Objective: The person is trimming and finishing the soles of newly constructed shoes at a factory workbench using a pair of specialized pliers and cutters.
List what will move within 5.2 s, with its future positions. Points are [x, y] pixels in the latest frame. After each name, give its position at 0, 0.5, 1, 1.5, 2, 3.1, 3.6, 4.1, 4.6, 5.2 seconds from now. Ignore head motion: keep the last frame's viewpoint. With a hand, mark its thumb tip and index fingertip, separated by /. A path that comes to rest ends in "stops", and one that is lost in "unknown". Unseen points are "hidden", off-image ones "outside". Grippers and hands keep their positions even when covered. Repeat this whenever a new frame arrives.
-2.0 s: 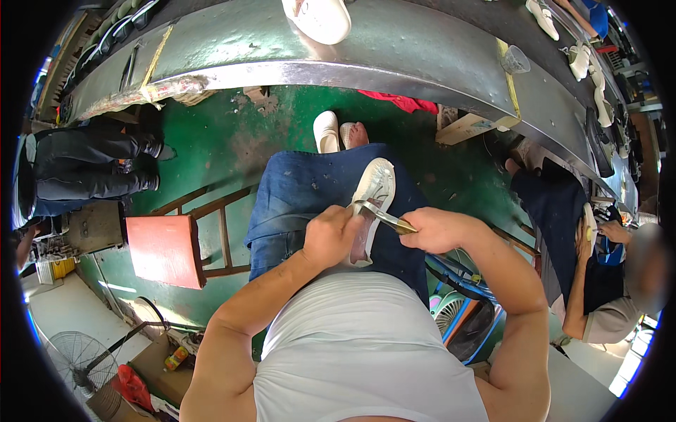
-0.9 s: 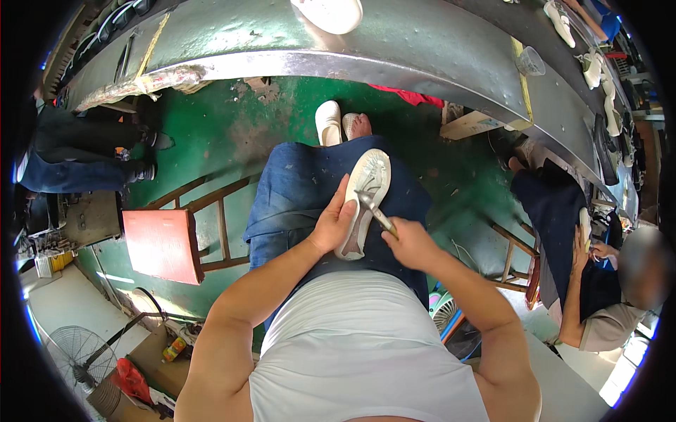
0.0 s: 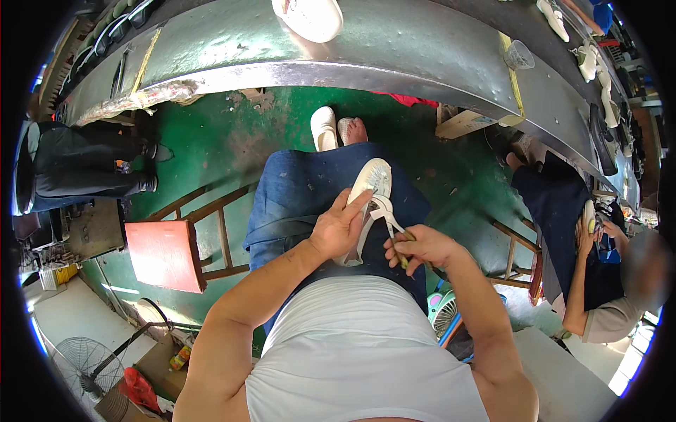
metal lasting pliers: [392, 224] [381, 190] [376, 212] [376, 217] [402, 175] outside outside outside outside [423, 198]
cream loafer on a last: [367, 207] [363, 209] [364, 210] [361, 210] [356, 206] outside outside outside stops
cream loafer on a last: hidden hidden hidden hidden outside outside outside outside [184, 82] [351, 214]
left hand: [359, 214]/[367, 190] [360, 213]/[371, 192] [361, 216]/[343, 181] [355, 237]/[341, 194] [362, 187]/[359, 179] outside outside outside [222, 99]/[218, 61] [374, 200]/[360, 177]
right hand: [394, 241]/[390, 247] [389, 196]/[401, 205] [384, 221]/[396, 218] [383, 234]/[396, 232] [411, 197]/[414, 198] [435, 7]/[450, 3] [432, 5]/outside outside outside [418, 226]/[414, 222]

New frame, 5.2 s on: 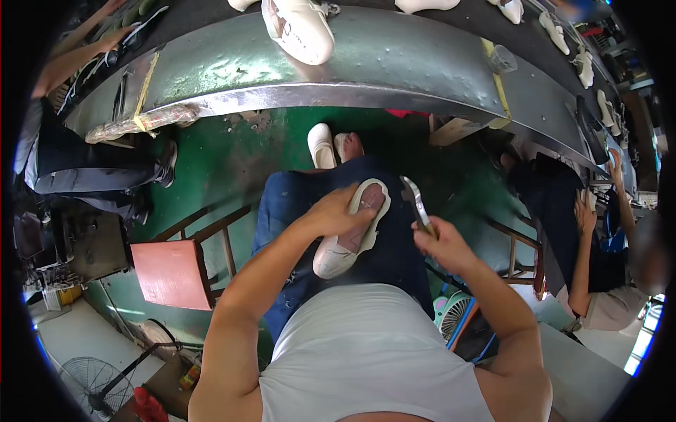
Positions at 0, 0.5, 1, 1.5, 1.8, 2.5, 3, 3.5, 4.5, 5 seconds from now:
metal lasting pliers: [418, 206] [376, 228] [368, 214] [372, 210] [371, 209] [379, 216] [365, 208] [369, 214] [392, 206] [388, 246]
cream loafer on a last: [352, 228] [346, 219] [344, 221] [347, 222] [349, 222] [352, 252] [352, 249] [358, 239] [361, 220] [373, 219]
left hand: [372, 212]/[358, 191] [338, 191]/[334, 166] [335, 189]/[335, 170] [339, 189]/[340, 172] [343, 193]/[344, 174] [357, 277]/[348, 230] [363, 270]/[335, 226] [344, 266]/[341, 215] [342, 217]/[345, 222] [361, 256]/[350, 217]
right hand: [416, 232]/[412, 229] [373, 251]/[373, 247] [368, 232]/[363, 235] [371, 230]/[373, 235] [377, 227]/[381, 225] [366, 241]/[365, 229] [353, 231]/[352, 223] [364, 264]/[366, 217] [372, 228]/[377, 215] [405, 258]/[401, 247]

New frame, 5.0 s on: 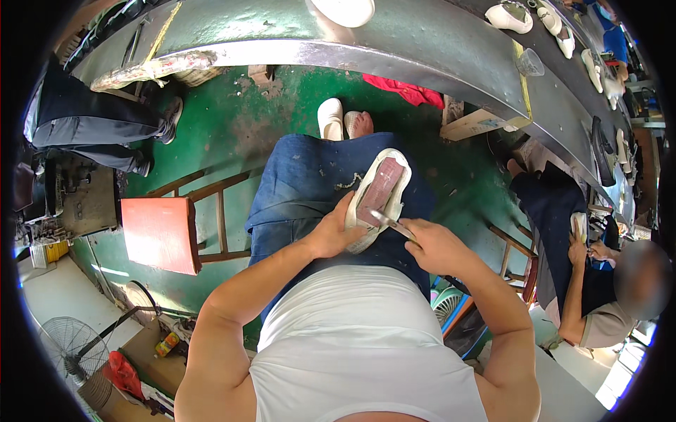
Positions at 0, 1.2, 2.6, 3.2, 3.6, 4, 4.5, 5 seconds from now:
metal lasting pliers: [393, 225] [409, 201] [370, 221] [416, 220] [396, 198] [389, 204] [386, 187] [379, 204]
cream loafer on a last: [377, 198] [375, 189] [369, 190] [354, 187] [354, 195] stops
left hand: [362, 232]/[356, 191] [363, 207]/[373, 180] [349, 228]/[348, 181] [375, 135]/[369, 135] [370, 140]/[370, 150] [354, 182]/[347, 183] [344, 165]/[350, 173] [358, 174]/[362, 165]
right hand: [409, 240]/[407, 228] [412, 224]/[418, 219] [381, 233]/[389, 226] [413, 236]/[407, 231] [393, 217]/[389, 213] [396, 228]/[396, 226] [394, 206]/[407, 209] [373, 218]/[378, 226]

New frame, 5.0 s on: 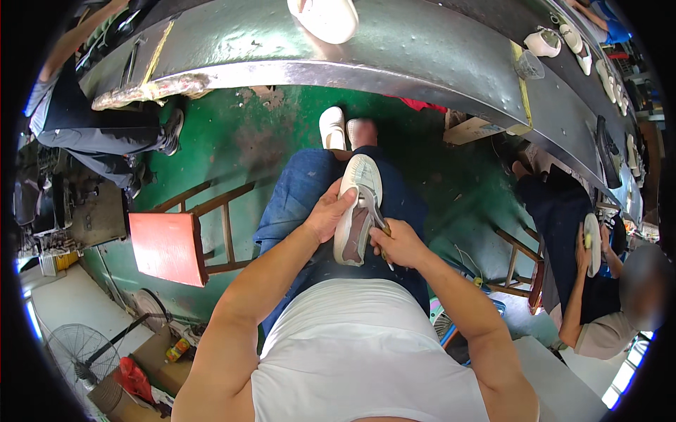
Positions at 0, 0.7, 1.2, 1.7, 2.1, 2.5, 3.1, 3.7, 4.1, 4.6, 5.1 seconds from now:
metal lasting pliers: [377, 217] [378, 182] [383, 228] [369, 226] [389, 239] [385, 249] [381, 216] [381, 184] [463, 103] [469, 68] [471, 66]
cream loafer on a last: [357, 209] [360, 211] [359, 209] [357, 212] [364, 216] [362, 212] [364, 210] [365, 208] [315, 189] outside outside
left hand: [355, 189]/[360, 177] [369, 198]/[365, 191] [371, 198]/[373, 191] [368, 200]/[372, 192] [373, 219]/[364, 193] [371, 219]/[353, 183] [361, 222]/[340, 182] [363, 242]/[339, 188] [316, 166]/[322, 151] outside outside
right hand: [372, 231]/[377, 238] [388, 196]/[401, 201] [393, 244]/[400, 236] [385, 237]/[396, 229] [401, 247]/[411, 241] [400, 259]/[410, 253] [386, 225]/[398, 228] [387, 191]/[398, 204] [463, 119]/[479, 114] [476, 82]/[493, 75] [476, 81]/[494, 73]

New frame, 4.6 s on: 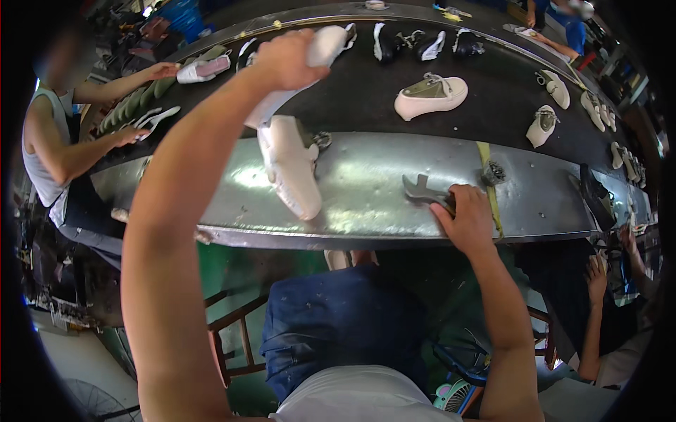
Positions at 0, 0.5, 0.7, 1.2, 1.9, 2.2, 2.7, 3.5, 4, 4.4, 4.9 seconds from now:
metal lasting pliers: [429, 193] [429, 193] [429, 194] [351, 204] [376, 347] [370, 345] [357, 344] [356, 332] [361, 311] [376, 300] [391, 327]
cream loafer on a last: [296, 74] [359, 86] stops
cream loafer on a last: [290, 167] [290, 167] [290, 167] [295, 195] [342, 333] [337, 333] [343, 376] [343, 363] [344, 332] [346, 331] [353, 333]
left hand: [322, 72]/[309, 40] [374, 102]/[375, 98] [295, 216]/[302, 208] [265, 282]/[269, 261] [336, 316]/[333, 291] [333, 329]/[323, 296] [346, 384]/[327, 358] [336, 373]/[326, 339] [345, 353]/[329, 316] [332, 322]/[338, 323] [340, 355]/[355, 332]
right hand: [437, 206]/[453, 192] [436, 207]/[452, 193] [419, 210]/[433, 193] [323, 234]/[326, 217] [378, 370]/[375, 358] [368, 368]/[365, 356] [350, 364]/[348, 351] [346, 372]/[348, 339] [347, 350]/[357, 317] [356, 327]/[368, 309] [382, 347]/[384, 337]

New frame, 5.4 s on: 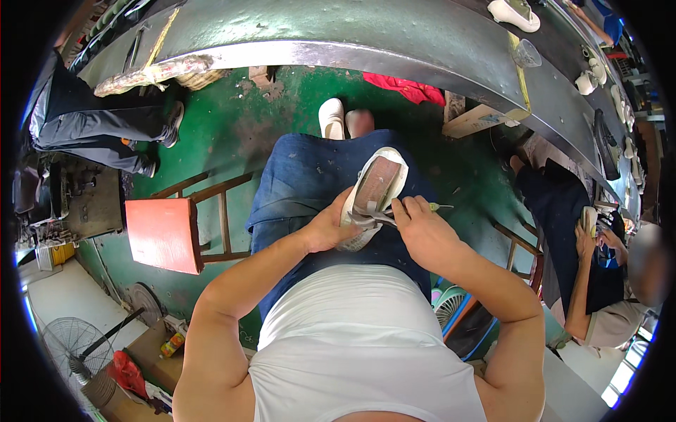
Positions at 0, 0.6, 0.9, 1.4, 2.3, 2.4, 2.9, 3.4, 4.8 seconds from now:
metal lasting pliers: [377, 217] [360, 221] [376, 192] [377, 176] [426, 200] [425, 198] [388, 202] [375, 193] [402, 196]
cream loafer on a last: [373, 196] [364, 190] [364, 188] [363, 190] [366, 167] [360, 188] [361, 196] stops
left hand: [361, 233]/[361, 186] [332, 183]/[346, 182] [347, 190]/[345, 171] [359, 214]/[359, 184] [385, 146]/[368, 119] [389, 149]/[374, 135] [354, 185]/[345, 191] [344, 172]/[354, 171] [375, 186]/[371, 180]
right hand: [405, 231]/[397, 202] [370, 240]/[376, 232] [393, 216]/[397, 202] [382, 189]/[395, 194] [421, 221]/[417, 217] [419, 222]/[415, 216] [397, 229]/[398, 227] [384, 214]/[394, 215] [405, 212]/[411, 219]

